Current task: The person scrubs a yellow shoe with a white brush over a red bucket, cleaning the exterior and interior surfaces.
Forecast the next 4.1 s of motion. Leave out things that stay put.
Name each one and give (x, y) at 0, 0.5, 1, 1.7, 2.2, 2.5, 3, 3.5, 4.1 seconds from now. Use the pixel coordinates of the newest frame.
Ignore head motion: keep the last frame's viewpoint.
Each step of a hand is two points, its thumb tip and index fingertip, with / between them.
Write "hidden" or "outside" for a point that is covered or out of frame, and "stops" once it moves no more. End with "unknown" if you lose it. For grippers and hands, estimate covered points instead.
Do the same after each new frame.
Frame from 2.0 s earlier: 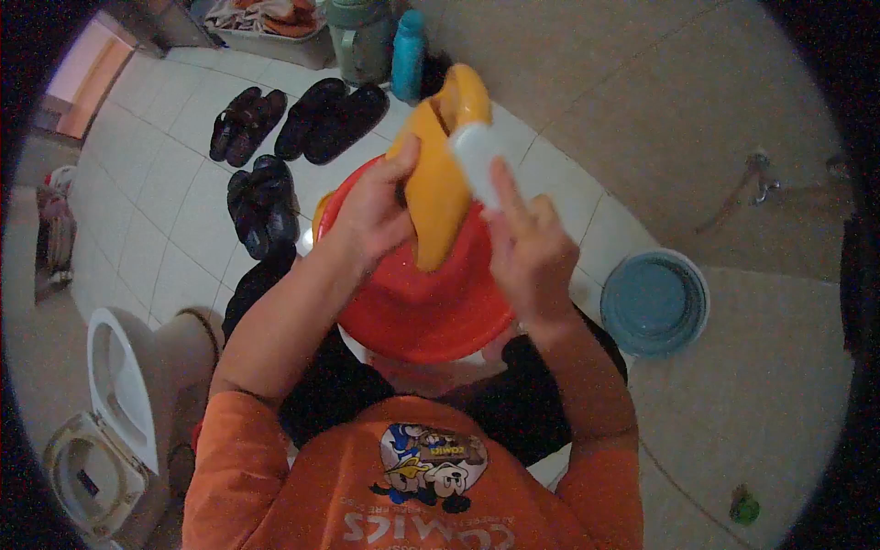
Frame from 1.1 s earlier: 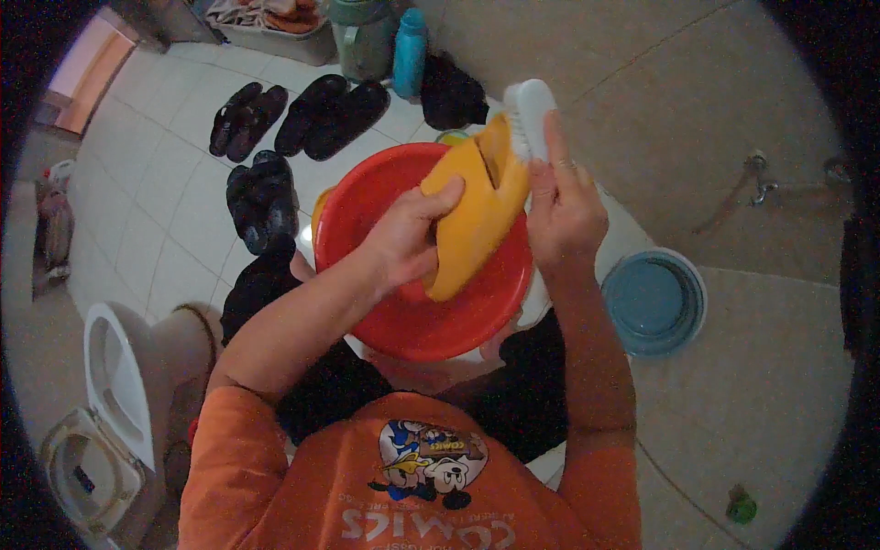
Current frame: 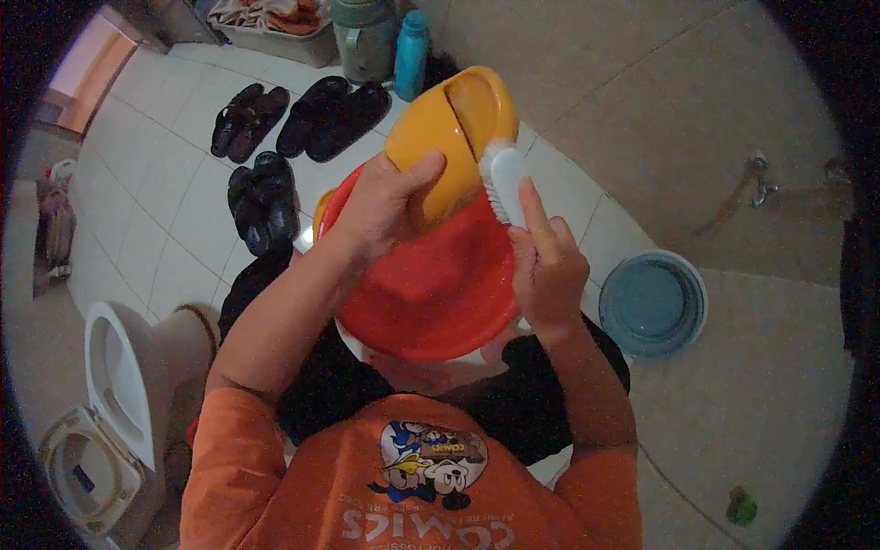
yellow slipper: (440, 142) (449, 157) (462, 184) (456, 154) (482, 174) (497, 169) (505, 186) (463, 168) (458, 180)
white scrub brush: (509, 190) (526, 165) (555, 151) (539, 155) (574, 125) (596, 144) (596, 127) (494, 174) (491, 166)
left hand: (444, 155)/(451, 135) (453, 175)/(450, 152) (469, 232)/(475, 193) (464, 186)/(464, 159) (486, 236)/(491, 199) (487, 196)/(489, 177) (481, 179)/(484, 191) (452, 157)/(473, 179) (445, 161)/(464, 183)
right hand: (510, 226)/(525, 179) (525, 207)/(544, 154) (553, 191)/(574, 144) (538, 196)/(554, 146) (573, 146)/(586, 114) (556, 160)/(569, 147) (580, 141)/(607, 124) (504, 218)/(494, 169) (505, 206)/(503, 159)

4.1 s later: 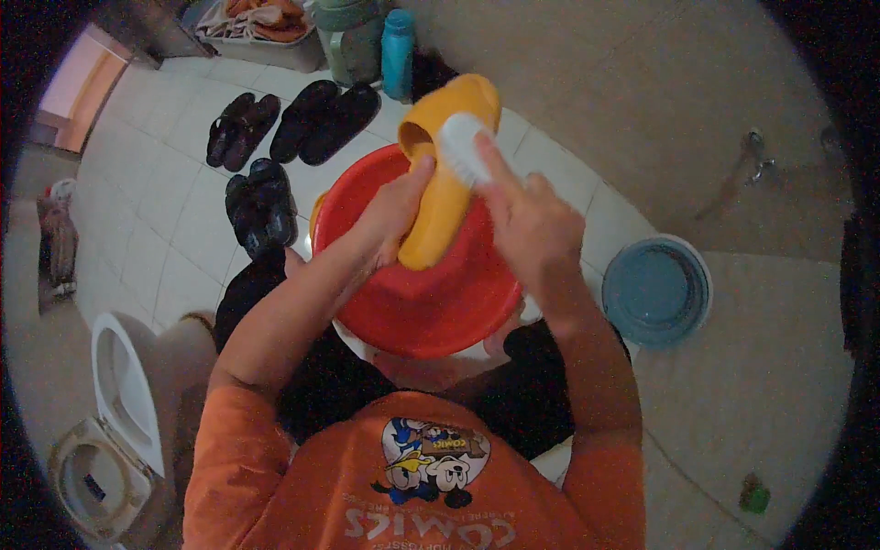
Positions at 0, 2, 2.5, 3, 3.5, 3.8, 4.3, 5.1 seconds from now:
yellow slipper: (443, 172) (418, 134) (423, 141) (422, 150) (428, 175) (449, 197) (452, 193) (431, 141)
white scrub brush: (470, 154) (416, 208) (426, 222) (438, 199) (465, 188) (493, 157) (511, 140) (492, 154)
left hand: (427, 154)/(450, 175) (425, 134)/(444, 152) (427, 149)/(443, 159) (427, 175)/(443, 186) (417, 172)/(431, 196) (429, 184)/(435, 204) (433, 184)/(439, 196) (392, 149)/(445, 146)
right hand: (487, 193)/(481, 146) (439, 255)/(425, 207) (441, 261)/(427, 217) (460, 240)/(449, 191) (481, 220)/(477, 177) (504, 195)/(501, 153) (523, 189)/(519, 147) (491, 188)/(518, 130)

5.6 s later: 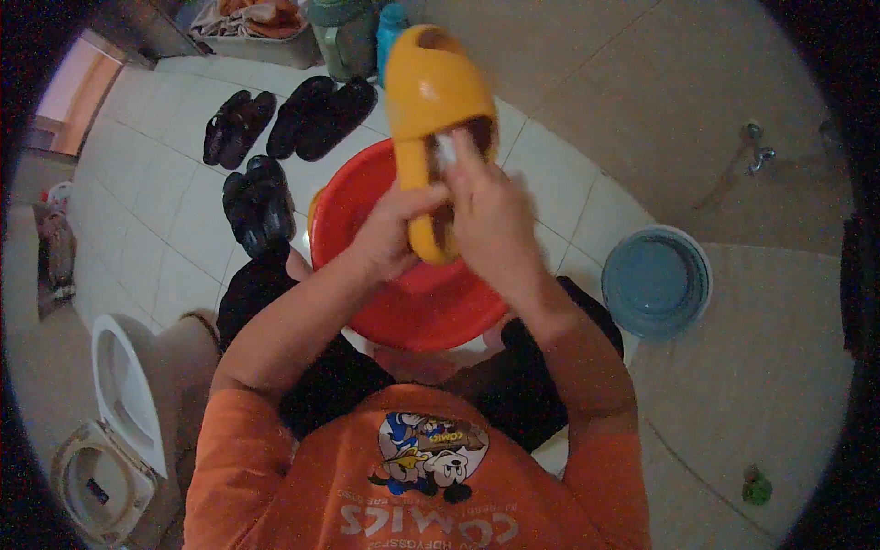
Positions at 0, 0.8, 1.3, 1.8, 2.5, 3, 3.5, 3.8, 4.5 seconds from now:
yellow slipper: (435, 126) (423, 121) (416, 129) (383, 111) (456, 148) (443, 131) (402, 103) (426, 110) (402, 101)
white scrub brush: (447, 151) (433, 163) (452, 145) (425, 154) (442, 81) (428, 64) (449, 152) (441, 43) (460, 144)
left hand: (430, 177)/(445, 162) (433, 172)/(431, 142) (450, 176)/(439, 145) (421, 171)/(407, 132) (466, 209)/(455, 161) (454, 192)/(438, 150) (434, 179)/(415, 136) (442, 184)/(423, 138) (428, 176)/(406, 125)
right hand: (457, 177)/(456, 135) (449, 217)/(447, 172) (460, 189)/(458, 125) (456, 224)/(448, 176) (454, 200)/(454, 185) (445, 190)/(451, 172) (459, 201)/(458, 172) (458, 172)/(459, 128) (458, 192)/(455, 149)

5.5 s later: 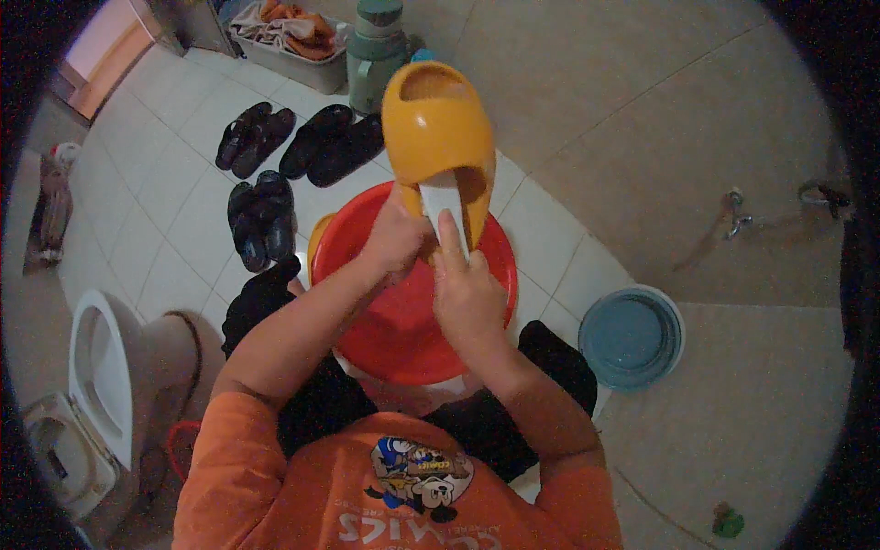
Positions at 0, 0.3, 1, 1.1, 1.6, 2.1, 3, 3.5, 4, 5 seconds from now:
yellow slipper: (440, 154) (473, 177) (436, 142) (461, 162) (447, 157) (456, 157) (456, 137) (452, 155) (477, 150) (486, 179)
white scrub brush: (443, 206) (478, 117) (473, 183) (496, 183) (483, 179) (488, 176) (480, 175) (469, 160) (455, 183) (461, 202)
left hand: (457, 221)/(453, 179) (472, 232)/(464, 193) (445, 216)/(436, 166) (462, 232)/(455, 178) (448, 223)/(438, 170) (461, 229)/(453, 172) (465, 207)/(462, 163) (466, 211)/(445, 161) (436, 204)/(437, 175) (418, 208)/(429, 176)
right hand: (447, 260)/(453, 223) (468, 210)/(478, 178) (469, 231)/(477, 193) (477, 209)/(489, 169) (473, 219)/(476, 180) (481, 210)/(487, 175) (488, 233)/(501, 189) (470, 227)/(473, 185) (467, 249)/(462, 209) (484, 251)/(485, 215)

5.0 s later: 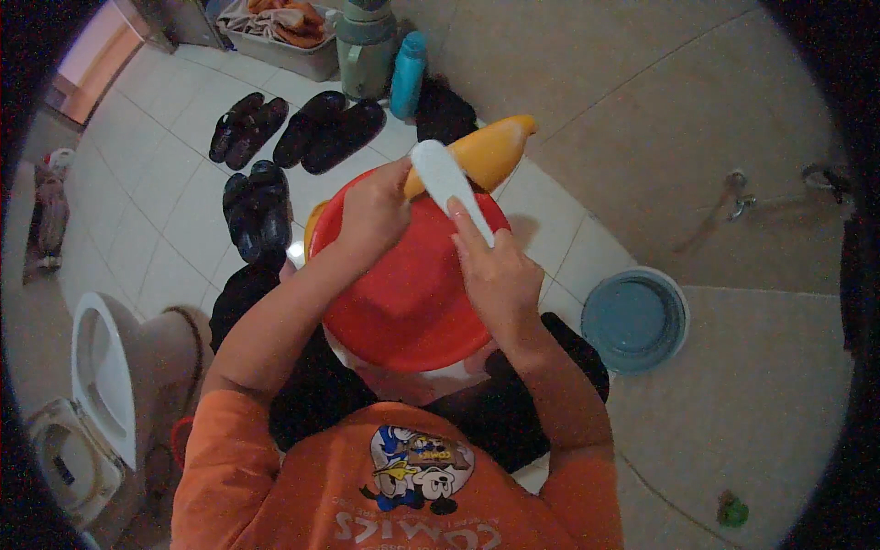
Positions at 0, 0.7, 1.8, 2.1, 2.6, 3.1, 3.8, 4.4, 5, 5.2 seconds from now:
yellow slipper: (474, 159) (469, 172) (464, 174) (463, 145) (440, 144) (461, 142) (483, 192) (437, 165) (449, 162) (413, 117)
white scrub brush: (448, 184) (556, 139) (499, 151) (463, 162) (501, 167) (570, 130) (522, 106) (465, 128) (485, 119) (418, 170)
left hand: (406, 192)/(415, 159) (405, 202)/(416, 165) (411, 208)/(418, 174) (417, 200)/(405, 170) (414, 176)/(414, 167) (440, 179)/(413, 148) (458, 228)/(477, 180) (448, 197)/(435, 147) (442, 198)/(432, 155) (428, 172)/(413, 140)
right hand: (475, 234)/(474, 196) (543, 200)/(551, 164) (499, 218)/(502, 182) (473, 227)/(466, 191) (476, 222)/(504, 192) (525, 180)/(537, 170) (525, 166)/(528, 162) (474, 203)/(487, 154) (470, 193)/(486, 145) (442, 235)/(447, 188)

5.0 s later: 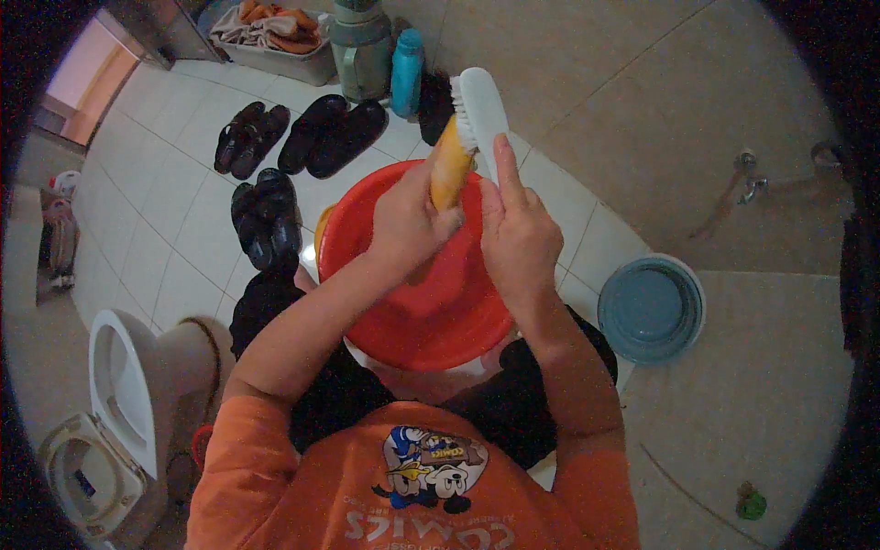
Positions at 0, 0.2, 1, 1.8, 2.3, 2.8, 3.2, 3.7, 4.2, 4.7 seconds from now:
yellow slipper: (450, 165) (409, 121) (445, 165) (434, 190) (448, 175) (411, 160) (365, 146) (385, 151) (401, 162) (431, 183)
white scrub brush: (481, 118) (416, 176) (482, 120) (467, 130) (534, 138) (443, 160) (426, 243) (424, 205) (443, 193) (477, 177)
left hand: (445, 202)/(432, 158) (429, 176)/(412, 144) (450, 208)/(439, 166) (441, 216)/(432, 168) (435, 213)/(482, 199) (424, 167)/(455, 175) (379, 152)/(392, 153) (392, 157)/(415, 157) (412, 176)/(431, 180) (420, 195)/(436, 197)
right hand: (472, 196)/(484, 146) (446, 241)/(447, 193) (480, 195)/(497, 147) (469, 209)/(488, 162) (498, 201)/(510, 167) (426, 234)/(470, 186) (448, 303)/(452, 258) (452, 274)/(454, 227) (468, 267)/(472, 220) (482, 245)/(494, 200)

